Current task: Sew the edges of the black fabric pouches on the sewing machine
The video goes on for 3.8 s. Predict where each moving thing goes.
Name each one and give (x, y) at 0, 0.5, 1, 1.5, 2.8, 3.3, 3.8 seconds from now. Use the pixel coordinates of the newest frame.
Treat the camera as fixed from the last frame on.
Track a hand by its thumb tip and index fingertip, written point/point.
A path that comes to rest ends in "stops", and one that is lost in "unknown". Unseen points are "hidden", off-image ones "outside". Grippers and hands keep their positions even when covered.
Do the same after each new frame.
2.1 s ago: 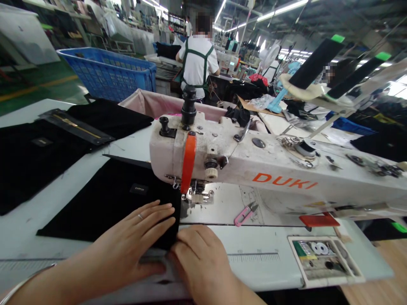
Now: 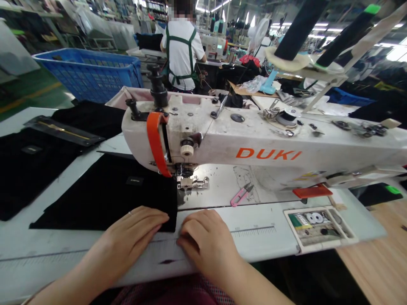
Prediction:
black fabric pouch with zipper and label: (118, 193) (119, 193) (118, 195) (119, 195) (119, 157) (116, 152) (98, 238)
left hand: (154, 226)/(168, 219) (158, 223)/(169, 219) (155, 235)/(175, 230) (150, 245)/(172, 239) (161, 185)/(176, 187) unknown
right hand: (179, 236)/(182, 239) (177, 228)/(180, 236) (176, 236)/(173, 239) (176, 243)/(174, 243) (181, 204)/(176, 193) (188, 193)/(182, 196) (193, 185)/(190, 187)

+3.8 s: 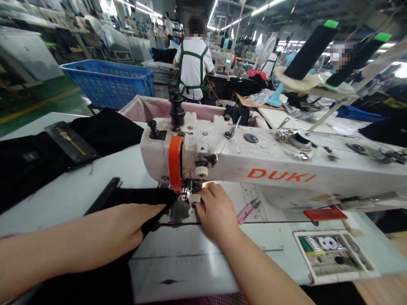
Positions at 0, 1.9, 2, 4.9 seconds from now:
black fabric pouch with zipper and label: (102, 250) (125, 256) (124, 259) (144, 165)
left hand: (136, 217)/(173, 206) outside outside (168, 193)/(178, 197)
right hand: (199, 197)/(195, 200) outside outside (188, 214)/(179, 204)

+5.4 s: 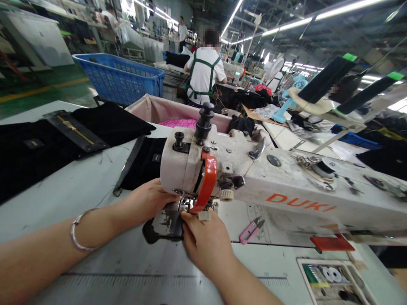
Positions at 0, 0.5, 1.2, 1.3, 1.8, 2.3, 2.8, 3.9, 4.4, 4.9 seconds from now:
black fabric pouch with zipper and label: (148, 167) (100, 234) (117, 252) (111, 247) (110, 247) (115, 238) (118, 234) (134, 196) (136, 175) (135, 187)
left hand: (167, 192)/(180, 201) (161, 228)/(176, 221) (156, 232)/(178, 224) (150, 256)/(176, 245) (157, 299)/(178, 267) (147, 258)/(178, 246) (154, 258)/(179, 252) (171, 229)/(182, 224) (171, 214)/(178, 212) (178, 217)/(180, 217)
right hand: (190, 222)/(182, 219) (203, 218)/(197, 218) (186, 246)/(177, 245) (183, 267)/(182, 274) (184, 282)/(182, 296) (192, 260)/(177, 259) (185, 273)/(183, 278) (193, 234)/(180, 223) (200, 221)/(191, 217) (187, 226)/(185, 225)

